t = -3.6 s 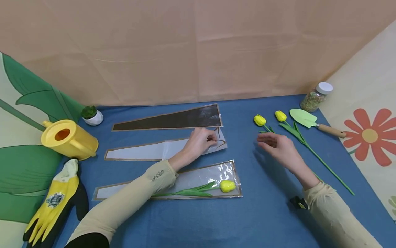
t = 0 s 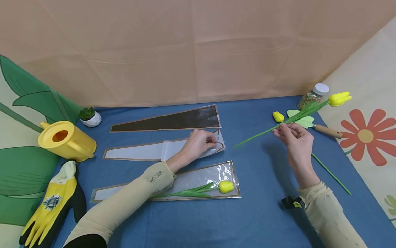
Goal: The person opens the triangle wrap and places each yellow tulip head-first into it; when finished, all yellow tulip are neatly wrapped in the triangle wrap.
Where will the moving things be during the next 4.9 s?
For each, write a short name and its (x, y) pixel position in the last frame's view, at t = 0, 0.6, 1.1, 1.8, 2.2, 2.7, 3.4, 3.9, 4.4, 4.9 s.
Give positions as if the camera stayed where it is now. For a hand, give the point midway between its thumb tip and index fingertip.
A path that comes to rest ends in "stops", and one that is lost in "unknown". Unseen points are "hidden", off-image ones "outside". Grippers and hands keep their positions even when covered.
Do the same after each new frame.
yellow tulip with green stem: (283, 125) (269, 126) (262, 129) (255, 133) (249, 134) (240, 138) (230, 139) (225, 139) stops
right hand: (278, 125) (268, 127) (258, 130) (250, 134) (245, 135) (236, 137) (226, 139) (223, 140) stops

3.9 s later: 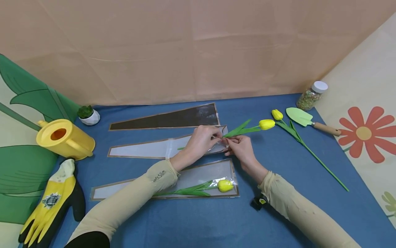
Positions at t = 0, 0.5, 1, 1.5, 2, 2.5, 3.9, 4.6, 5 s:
yellow tulip with green stem: (223, 136) (221, 136) (220, 136) (221, 140) (221, 141) (221, 141) (219, 139) (207, 141) (198, 142)
right hand: (222, 138) (220, 138) (221, 138) (227, 140) (254, 134) (252, 135) (242, 131) (229, 135) (223, 139)

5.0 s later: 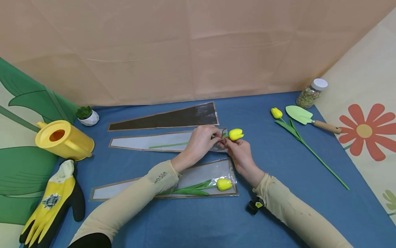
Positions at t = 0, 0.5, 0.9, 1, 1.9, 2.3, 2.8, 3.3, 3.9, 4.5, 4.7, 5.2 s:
yellow tulip with green stem: (197, 142) (195, 142) (195, 143) (196, 143) (193, 146) (188, 147) (182, 147) (177, 148) stops
white triangular flower wrap: (173, 142) (171, 143) (170, 144) (170, 144) (167, 147) stops
left hand: (219, 138) (218, 137) (217, 137) (217, 137) (215, 139) (216, 139) (215, 139) (217, 139) (216, 138) (206, 119) (206, 111) (208, 104)
right hand: (222, 138) (222, 136) (228, 135) (230, 134) (236, 136) (231, 136) (226, 138) (221, 140) (225, 135) (225, 111) (222, 106) (219, 108)

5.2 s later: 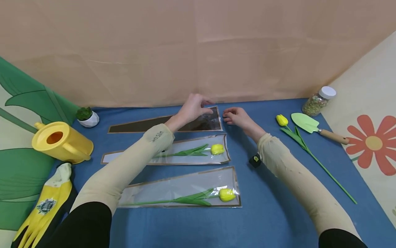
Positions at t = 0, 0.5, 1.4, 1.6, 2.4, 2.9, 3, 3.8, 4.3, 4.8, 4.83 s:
left hand: (212, 108) (213, 115) (211, 119) (212, 120) (212, 121) (213, 120) (212, 120) (210, 120) stops
right hand: (223, 113) (222, 112) (221, 110) (220, 110) (218, 111) (218, 113) (217, 113) (220, 116) (225, 115) (260, 122) (263, 123)

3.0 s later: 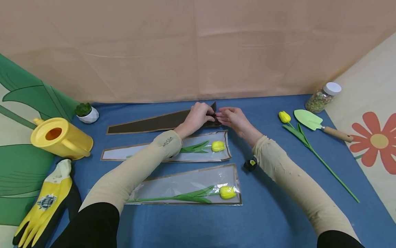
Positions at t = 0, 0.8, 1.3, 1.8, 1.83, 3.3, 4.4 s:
yellow tulip with green stem: (312, 149) (312, 149) (312, 149) (312, 149) (312, 149) (312, 149) (309, 119)
right hand: (218, 110) (221, 113) (226, 112) (262, 119) (265, 120) (309, 150) (304, 116)

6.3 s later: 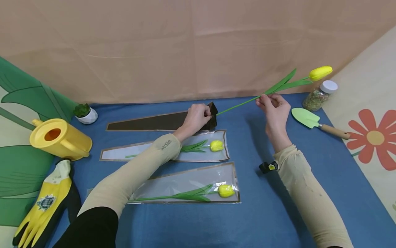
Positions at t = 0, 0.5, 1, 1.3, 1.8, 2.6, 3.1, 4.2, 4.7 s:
yellow tulip with green stem: (262, 95) (257, 97) (254, 100) (253, 102) (254, 104) (244, 108) (232, 110) (217, 113) (215, 115)
right hand: (260, 94) (252, 97) (251, 100) (249, 102) (250, 104) (241, 108) (229, 110) (215, 114) (214, 117)

